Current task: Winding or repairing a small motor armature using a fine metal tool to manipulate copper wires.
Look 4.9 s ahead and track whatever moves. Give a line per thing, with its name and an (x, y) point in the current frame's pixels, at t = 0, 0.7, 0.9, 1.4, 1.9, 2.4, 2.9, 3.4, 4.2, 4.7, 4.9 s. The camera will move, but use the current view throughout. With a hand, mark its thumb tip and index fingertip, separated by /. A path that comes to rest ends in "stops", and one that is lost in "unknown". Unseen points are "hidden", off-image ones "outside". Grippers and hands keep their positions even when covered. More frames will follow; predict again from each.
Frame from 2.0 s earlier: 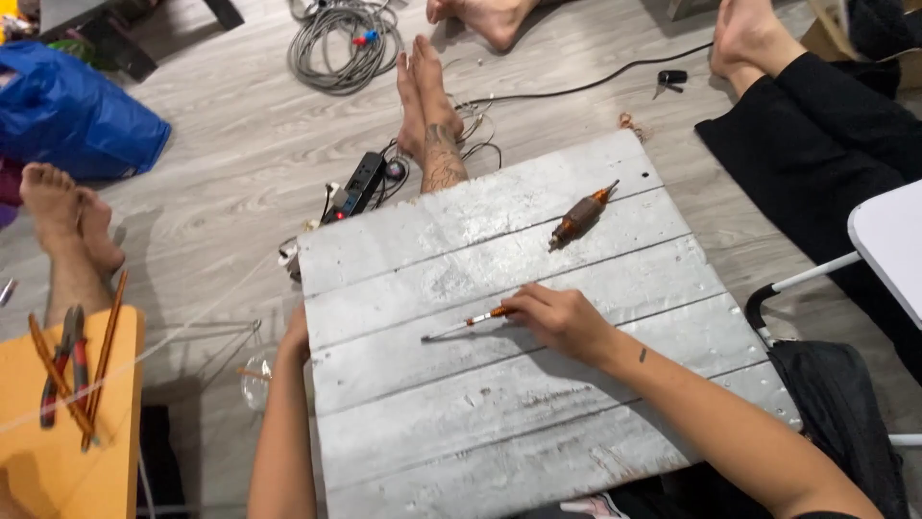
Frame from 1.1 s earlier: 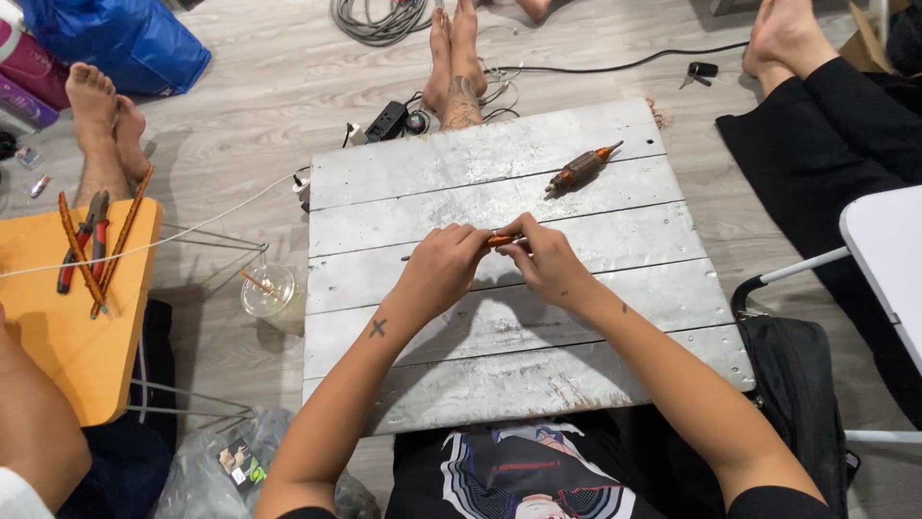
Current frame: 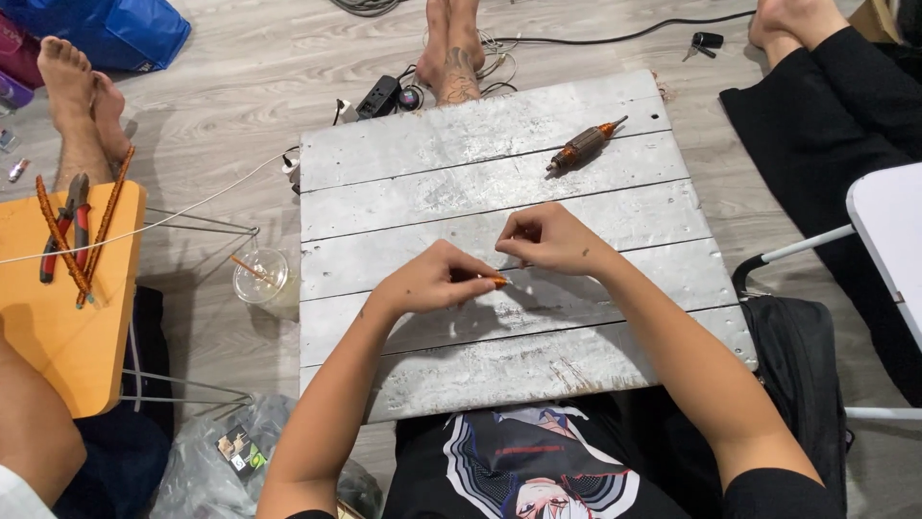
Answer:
thin metal shaft with copper winding: (487, 278) (487, 284) (465, 238) (488, 291) (469, 271) (449, 220) (421, 206) (431, 206) (438, 214) (461, 232) (464, 237)
left hand: (484, 280)/(498, 281) (480, 283)/(484, 295) (469, 244)/(470, 255) (484, 292)/(484, 303) (464, 270)/(469, 286) (454, 222)/(459, 236) (433, 187)/(442, 200) (440, 189)/(448, 203) (441, 189)/(451, 205) (463, 199)/(474, 215) (460, 197)/(473, 213)
right hand: (503, 249)/(507, 253) (492, 242)/(491, 242) (490, 251)/(490, 250) (494, 246)/(494, 245) (491, 255)/(486, 255) (489, 254)/(485, 252) (503, 233)/(487, 197) (493, 224)/(489, 198) (497, 228)/(490, 203) (490, 233)/(495, 208) (489, 233)/(492, 198)

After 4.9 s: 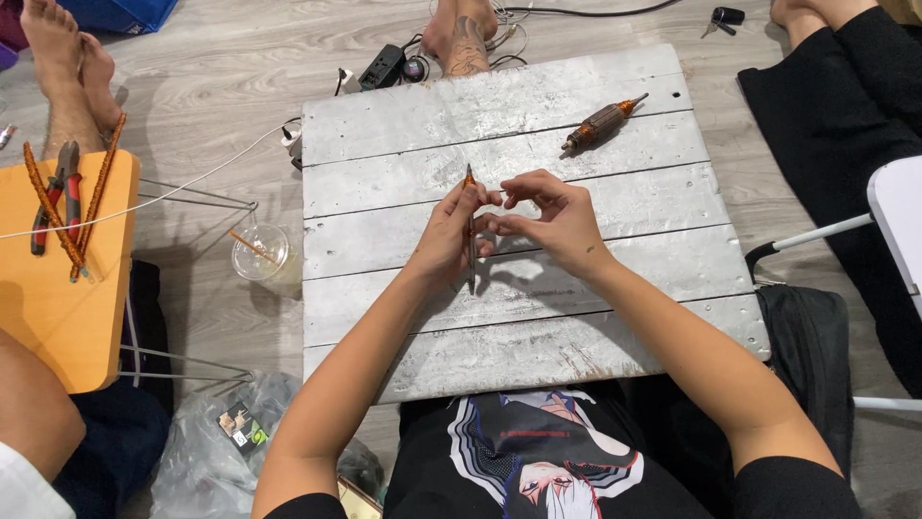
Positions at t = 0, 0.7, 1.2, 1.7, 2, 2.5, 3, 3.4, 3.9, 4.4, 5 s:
thin metal shaft with copper winding: (471, 223) (455, 219) (449, 217) (445, 213) (446, 215) (445, 212) (450, 203) (449, 217) (433, 216) (426, 205) (445, 197)
left hand: (468, 181)/(481, 198) (445, 172)/(458, 189) (438, 169)/(450, 186) (435, 165)/(445, 185) (436, 166)/(446, 186) (439, 169)/(449, 187) (453, 173)/(465, 194) (440, 171)/(452, 190) (418, 162)/(433, 179) (407, 155)/(424, 171) (451, 170)/(459, 191)
right hand: (498, 219)/(501, 183) (553, 183)/(550, 187) (540, 201)/(536, 203) (537, 191)/(529, 187) (534, 187)/(529, 182) (529, 190)/(532, 164) (543, 184)/(526, 175) (524, 205)/(505, 208) (521, 209)/(503, 210) (525, 192)/(511, 187) (518, 195)/(514, 162)

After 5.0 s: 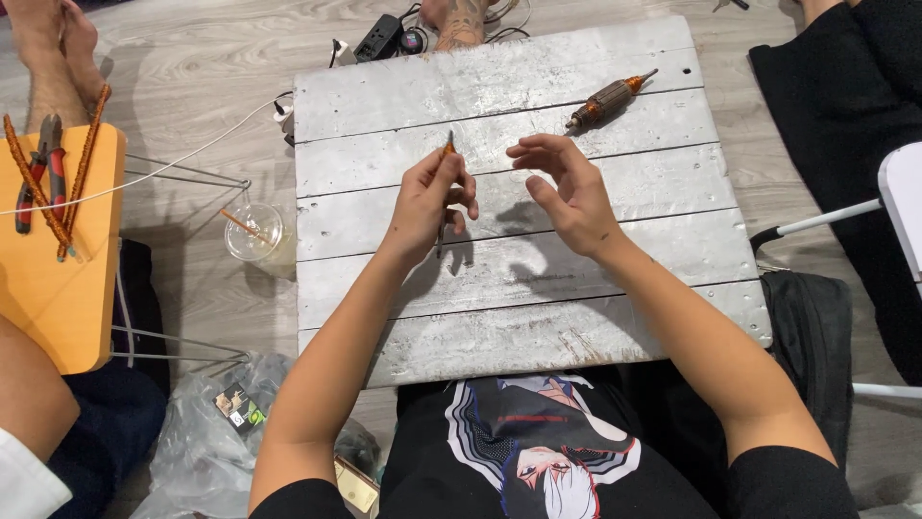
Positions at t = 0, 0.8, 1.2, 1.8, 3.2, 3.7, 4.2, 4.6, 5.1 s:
thin metal shaft with copper winding: (445, 180) (482, 206) (486, 246) (476, 205) (487, 228) (479, 223) (478, 194) (468, 182) (467, 181)
left hand: (452, 151)/(460, 174) (497, 210)/(498, 220) (494, 259)/(497, 257) (482, 220)/(489, 224) (488, 239)/(496, 249) (484, 231)/(485, 239) (493, 187)/(500, 200) (477, 175)/(487, 194) (472, 171)/(485, 191)
right hand: (521, 179)/(519, 143) (510, 214)/(509, 207) (510, 226)/(511, 224) (501, 218)/(499, 217) (503, 212)/(499, 212) (500, 213)/(497, 214) (501, 194)/(499, 192) (547, 159)/(534, 140) (518, 186)/(508, 169)

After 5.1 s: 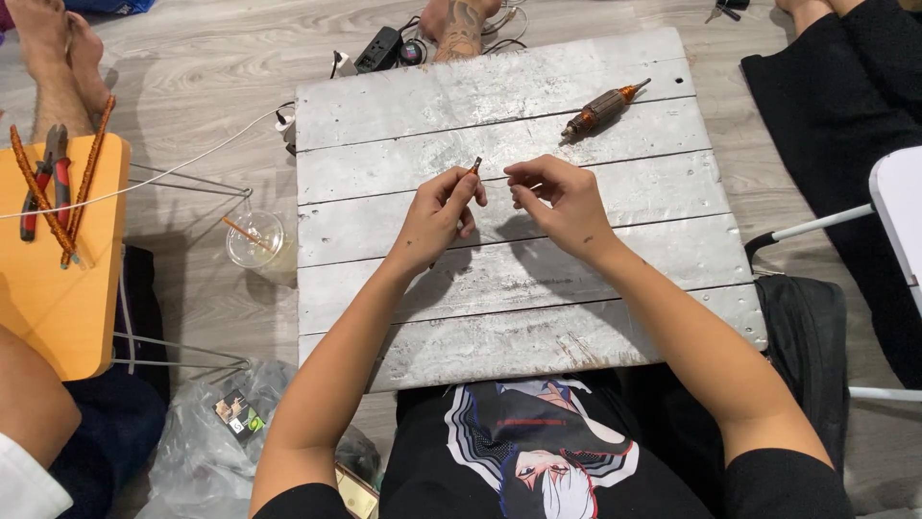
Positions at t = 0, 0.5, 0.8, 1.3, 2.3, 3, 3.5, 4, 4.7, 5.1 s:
thin metal shaft with copper winding: (465, 185) (459, 181) (460, 180) (460, 181) (449, 173) (399, 153) (342, 161) (276, 149) (156, 132) (126, 139)
left hand: (470, 174)/(484, 194) (464, 169)/(478, 188) (464, 168)/(476, 188) (465, 169)/(477, 190) (454, 163)/(467, 179) (399, 134)/(418, 154) (325, 113)/(351, 133) (236, 101)/(266, 118) (109, 66)/(144, 94) (72, 70)/(105, 98)
right hand: (516, 189)/(506, 172) (516, 201)/(502, 194) (509, 209)/(499, 200) (510, 216)/(501, 215) (524, 186)/(518, 184) (525, 195)/(523, 192) (523, 195)/(522, 194) (534, 186)/(532, 184) (563, 171)/(561, 168) (602, 158)/(602, 158)

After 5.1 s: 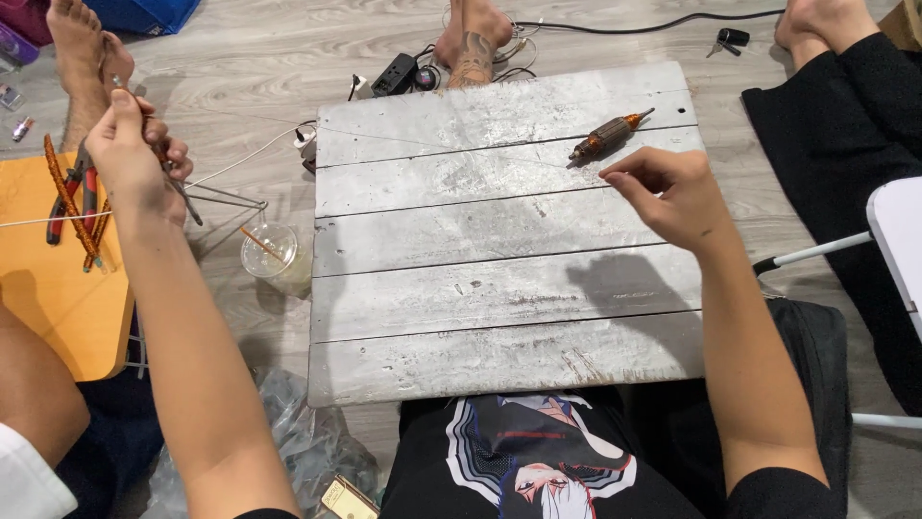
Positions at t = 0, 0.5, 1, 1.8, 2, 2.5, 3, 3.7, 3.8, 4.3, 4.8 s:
thin metal shaft with copper winding: (158, 151) (151, 153) (327, 126) (477, 210) (488, 236) (472, 205) (483, 230) (474, 202) (477, 204) (491, 240) (470, 201)
left hand: (115, 88)/(143, 113) (114, 83)/(146, 112) (328, 104)/(344, 129) (493, 214)/(493, 213) (503, 242)/(503, 239) (478, 211)/(481, 206) (484, 240)/(495, 239) (475, 213)/(485, 212) (475, 214)/(486, 212) (489, 246)/(499, 247) (472, 211)/(480, 214)
right hand: (607, 181)/(607, 182) (637, 172)/(623, 166) (701, 120)/(703, 145) (501, 216)/(503, 216) (516, 218)/(516, 220) (503, 218)/(504, 214) (512, 211)/(509, 208) (505, 218)/(502, 214) (506, 215)/(503, 210) (504, 209)/(503, 206) (500, 216)/(498, 215)

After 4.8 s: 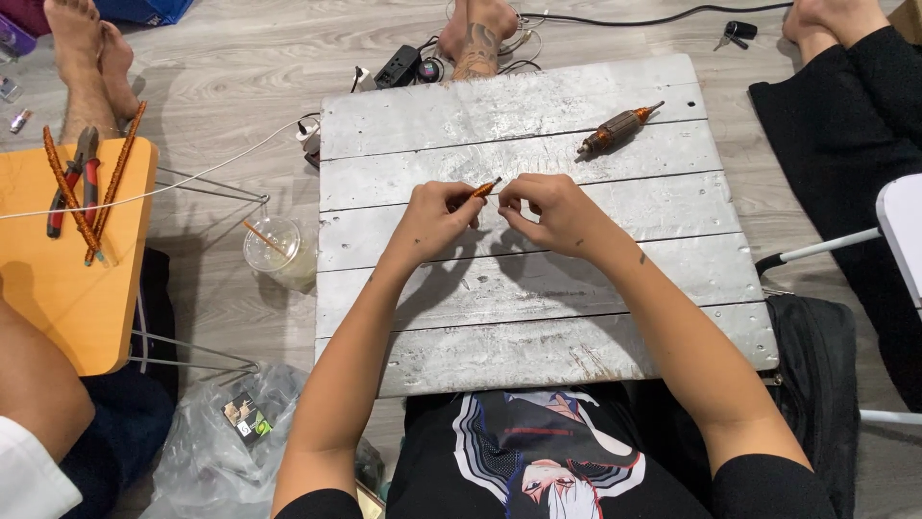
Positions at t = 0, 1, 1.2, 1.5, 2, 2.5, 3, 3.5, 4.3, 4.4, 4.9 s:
thin metal shaft with copper winding: (475, 195) (474, 193) (476, 202) (496, 236) (485, 229) (463, 196) (475, 208) (488, 249) (469, 202) (459, 193) (482, 227)
left hand: (478, 205)/(485, 208) (474, 204)/(483, 209) (477, 214)/(488, 220) (491, 243)/(491, 257) (481, 237)/(491, 245) (463, 211)/(471, 221) (476, 220)/(477, 235) (482, 254)/(485, 264) (468, 216)/(467, 231) (459, 207)/(462, 219) (477, 236)/(477, 249)
right hand: (506, 210)/(504, 208) (504, 214)/(500, 209) (508, 209)/(502, 204) (506, 207)/(505, 201) (504, 215)/(499, 212) (490, 227)/(490, 225) (494, 223)/(494, 221) (498, 225)/(494, 222) (497, 228)/(495, 229) (492, 229)/(491, 230) (501, 225)/(501, 223)

